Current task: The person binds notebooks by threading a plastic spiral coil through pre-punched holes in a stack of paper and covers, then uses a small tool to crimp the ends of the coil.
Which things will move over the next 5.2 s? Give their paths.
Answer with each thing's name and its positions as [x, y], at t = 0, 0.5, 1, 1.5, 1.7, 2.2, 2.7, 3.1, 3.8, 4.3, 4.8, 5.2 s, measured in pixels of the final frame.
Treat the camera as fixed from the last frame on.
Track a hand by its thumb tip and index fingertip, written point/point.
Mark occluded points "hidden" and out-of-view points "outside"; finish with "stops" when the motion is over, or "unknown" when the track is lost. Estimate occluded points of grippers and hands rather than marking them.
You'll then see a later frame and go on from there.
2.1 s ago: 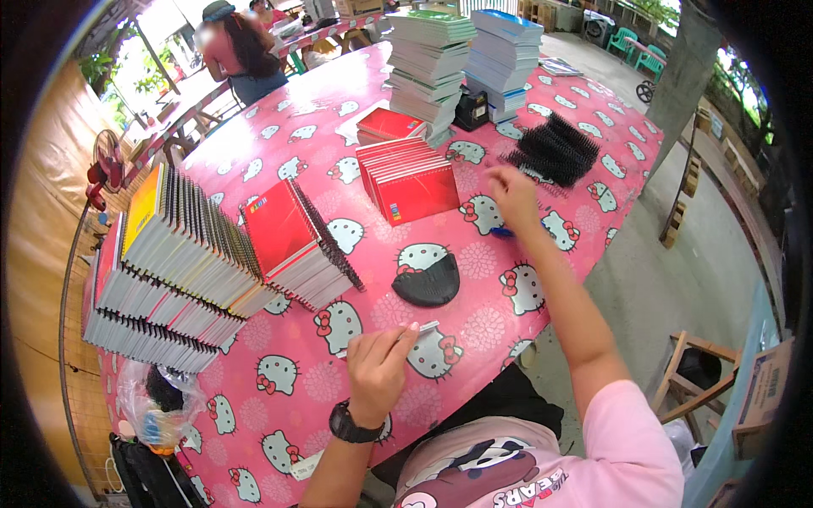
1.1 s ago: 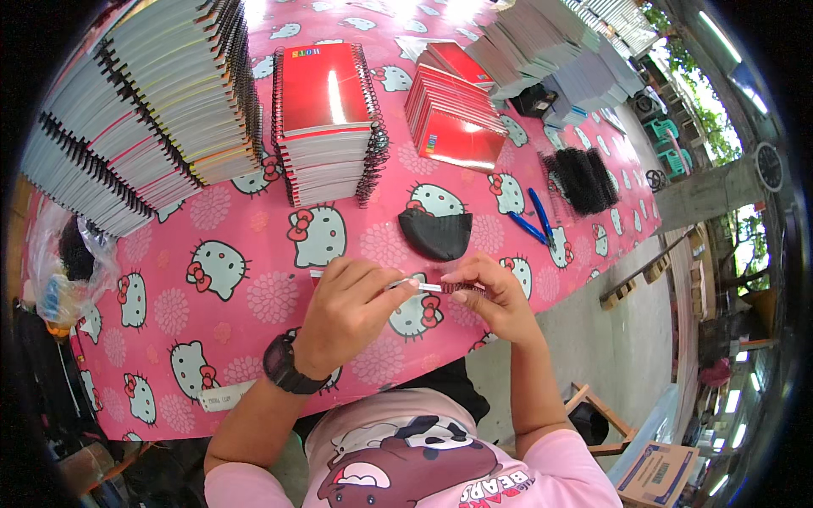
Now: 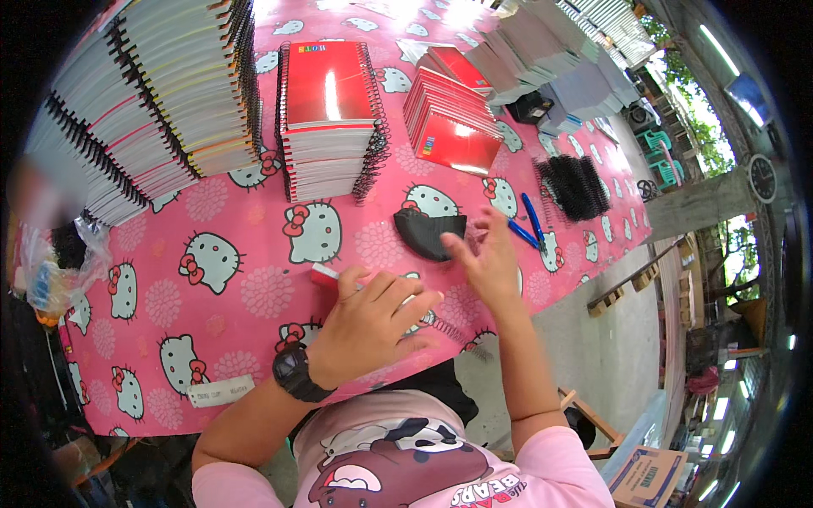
black half-round rubber pad: [429, 235] [438, 247] [432, 296] [418, 282] [428, 293] [428, 245] [464, 236] [464, 236] [464, 236] [464, 236] [443, 239] [457, 232]
small red notebook: [375, 297] [372, 293] [371, 297] [376, 291] [382, 291] [384, 290] [414, 300] [428, 304] [434, 317] [419, 299] [314, 83] [323, 75]
black spiral coil: [453, 333] [452, 349] [442, 343] [423, 323] [413, 307] [394, 290] [438, 289] [446, 307] [445, 318] [429, 300] [268, 80] [277, 77]
left hand: [425, 329]/[420, 312] [417, 330]/[411, 305] [391, 316]/[386, 298] [367, 298]/[349, 259] [369, 297]/[350, 273] [371, 292]/[351, 269] [397, 295]/[385, 287] [406, 307]/[397, 291] [414, 319]/[396, 300] [399, 297]/[399, 262] [282, 101]/[265, 86] [290, 116]/[277, 81]
right hand: [447, 239]/[476, 212] [435, 273]/[443, 236] [458, 317]/[437, 291] [436, 297]/[422, 271] [452, 291]/[423, 273] [433, 266]/[432, 235] [416, 300]/[418, 269] [419, 325]/[435, 292] [425, 335]/[438, 304] [406, 320]/[426, 265] [455, 217]/[464, 199] [377, 50]/[367, 47]

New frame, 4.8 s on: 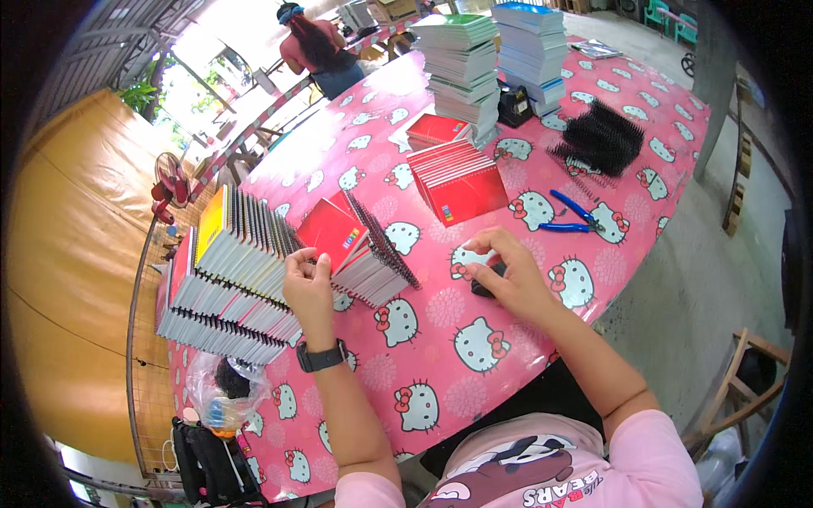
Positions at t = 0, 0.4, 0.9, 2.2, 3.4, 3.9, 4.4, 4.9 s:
black half-round rubber pad: [489, 279] [500, 268] stops
small red notebook: [467, 197] [467, 197] [467, 197] [456, 319] [449, 338] [449, 333] [454, 333] [461, 343]
black spiral coil: hidden hidden hidden hidden [494, 303] [512, 311] [511, 323] [516, 343]
left hand: [323, 255]/[309, 251] [332, 261]/[313, 244] [332, 262]/[321, 244] [433, 329]/[417, 308] [457, 341]/[457, 331] [457, 337]/[458, 328] [462, 339]/[460, 328] [492, 351]/[484, 337]
right hand: [468, 265]/[467, 248] [355, 184]/[354, 179] [333, 191]/[329, 190] [474, 313]/[477, 302] [509, 299]/[495, 284] [508, 322]/[495, 310] [511, 334]/[495, 314] [504, 339]/[486, 307]

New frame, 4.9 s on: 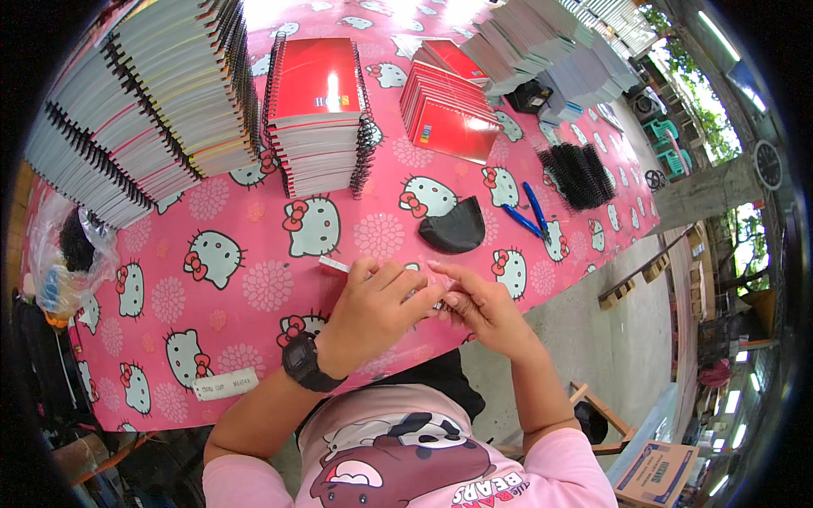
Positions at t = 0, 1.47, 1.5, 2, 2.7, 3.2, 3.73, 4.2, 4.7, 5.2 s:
black half-round rubber pad: [455, 227] [436, 253] [441, 251] [425, 242] [449, 210] stops
small red notebook: [381, 284] [388, 279] [389, 280] [393, 280] [405, 282] [404, 289] [382, 234] [315, 76] [322, 63] [322, 63]
small red notebook: [456, 135] [456, 135] [456, 135] [456, 135] [456, 135] [456, 135] [456, 135] [456, 135] [456, 135] [494, 142]
black spiral coil: [457, 311] [439, 303] [444, 304] [424, 293] [405, 260] [412, 284] [380, 200] [352, 73] stops
left hand: [426, 310]/[429, 292] [405, 295]/[396, 234] [403, 292]/[386, 229] [387, 288]/[358, 260] [392, 278]/[372, 256] [390, 292]/[378, 270] [337, 191]/[303, 145] [265, 99]/[250, 75] [265, 104]/[259, 77] [396, 205]/[362, 137]
right hand: [445, 302]/[438, 259] [442, 284]/[434, 257] [446, 283]/[435, 257] [437, 273]/[421, 252] [416, 259]/[427, 220] [390, 297]/[404, 271] [384, 237]/[394, 195] [332, 77]/[358, 63] [383, 67]/[403, 58] [503, 147]/[515, 145]

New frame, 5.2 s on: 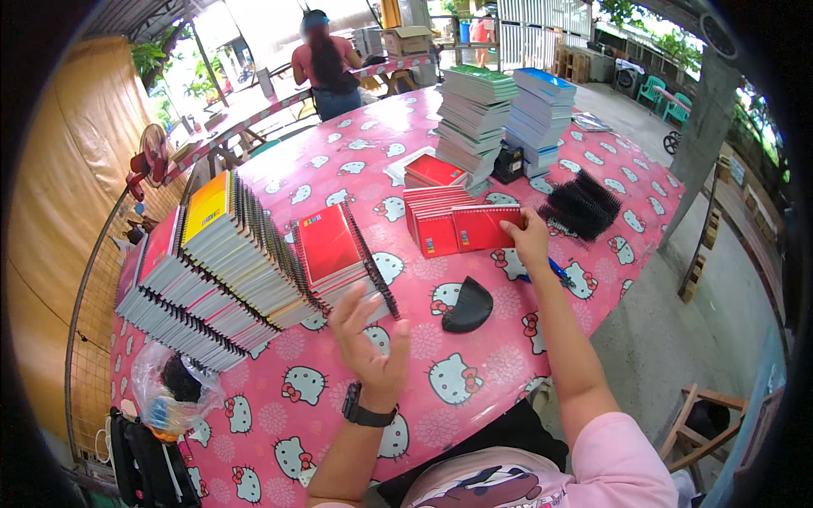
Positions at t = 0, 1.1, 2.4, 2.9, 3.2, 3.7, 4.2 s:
small red notebook: [488, 227] [421, 337] [405, 334] [424, 336] [429, 337] [435, 339] [445, 342]
left hand: [402, 322]/[363, 290] [389, 342]/[387, 329] [365, 335]/[366, 322] [386, 340]/[385, 327] [396, 343]/[394, 331] [406, 348]/[404, 333] [430, 351]/[420, 324]
right hand: [499, 226]/[508, 218] [444, 343]/[447, 324] [433, 341]/[436, 324] [447, 344]/[452, 331] [452, 343]/[456, 334] [455, 343]/[458, 337] [456, 350]/[455, 340]

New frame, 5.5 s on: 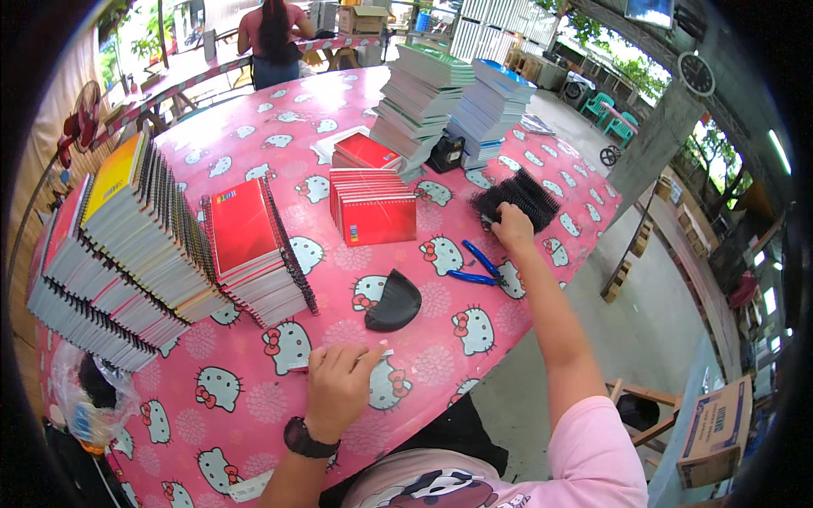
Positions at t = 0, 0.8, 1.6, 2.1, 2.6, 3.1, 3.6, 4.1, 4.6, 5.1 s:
black spiral coil: hidden hidden hidden hidden hidden [509, 218] [424, 340] [425, 350] [430, 355] [433, 366]
right hand: [493, 224]/[501, 212] [515, 212]/[517, 208] [499, 219]/[507, 213] [494, 213]/[510, 212] [497, 204]/[504, 207] [505, 205]/[509, 197] [426, 348]/[416, 337] [419, 356]/[412, 348] [422, 358]/[406, 334] [397, 321]/[396, 273]

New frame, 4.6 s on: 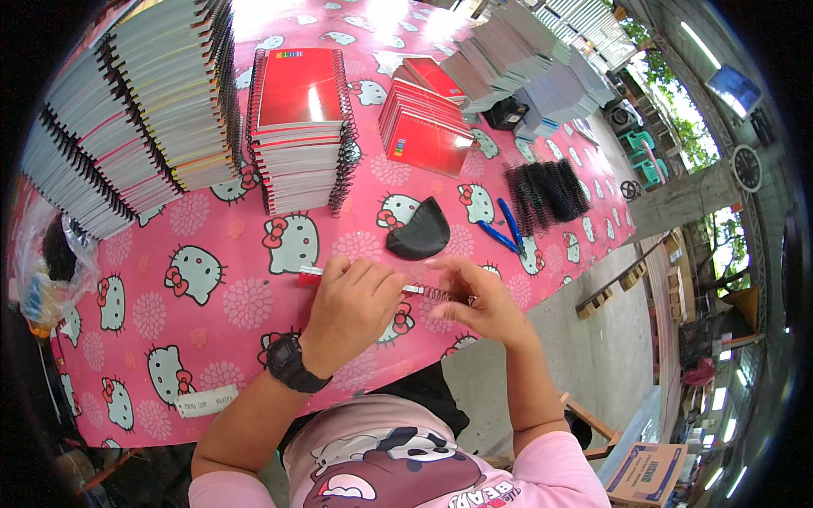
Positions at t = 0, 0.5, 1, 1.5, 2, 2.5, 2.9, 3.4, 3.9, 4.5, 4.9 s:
black half-round rubber pad: [419, 231] [419, 231] [436, 258] [437, 260] [413, 304] [413, 325] [453, 307] [454, 320] [438, 299] [394, 302] [398, 272]
small red notebook: [361, 282] [362, 288] [371, 285] [372, 293] [344, 345] [358, 342] [369, 327] [373, 312] [376, 324] stops
black spiral coil: [448, 297] [449, 309] [443, 334] [443, 324] [385, 359] [406, 360] [436, 362] [437, 341] [426, 352] [415, 338] [392, 326]
left hand: [399, 298]/[402, 283] [411, 314]/[410, 295] [399, 314]/[386, 287] [388, 314]/[382, 277] [371, 323]/[341, 234] [348, 357]/[354, 258] [358, 336]/[365, 282] [366, 316]/[355, 285] [364, 328]/[352, 304] stops
right hand: [439, 298]/[430, 268] [417, 252]/[432, 203] [451, 284]/[432, 255] [450, 279]/[429, 264] [453, 309]/[402, 299] [485, 304]/[398, 304] [522, 301]/[438, 280] [510, 334]/[435, 300] [450, 319]/[422, 284] [407, 324]/[389, 281] [397, 291]/[402, 248]

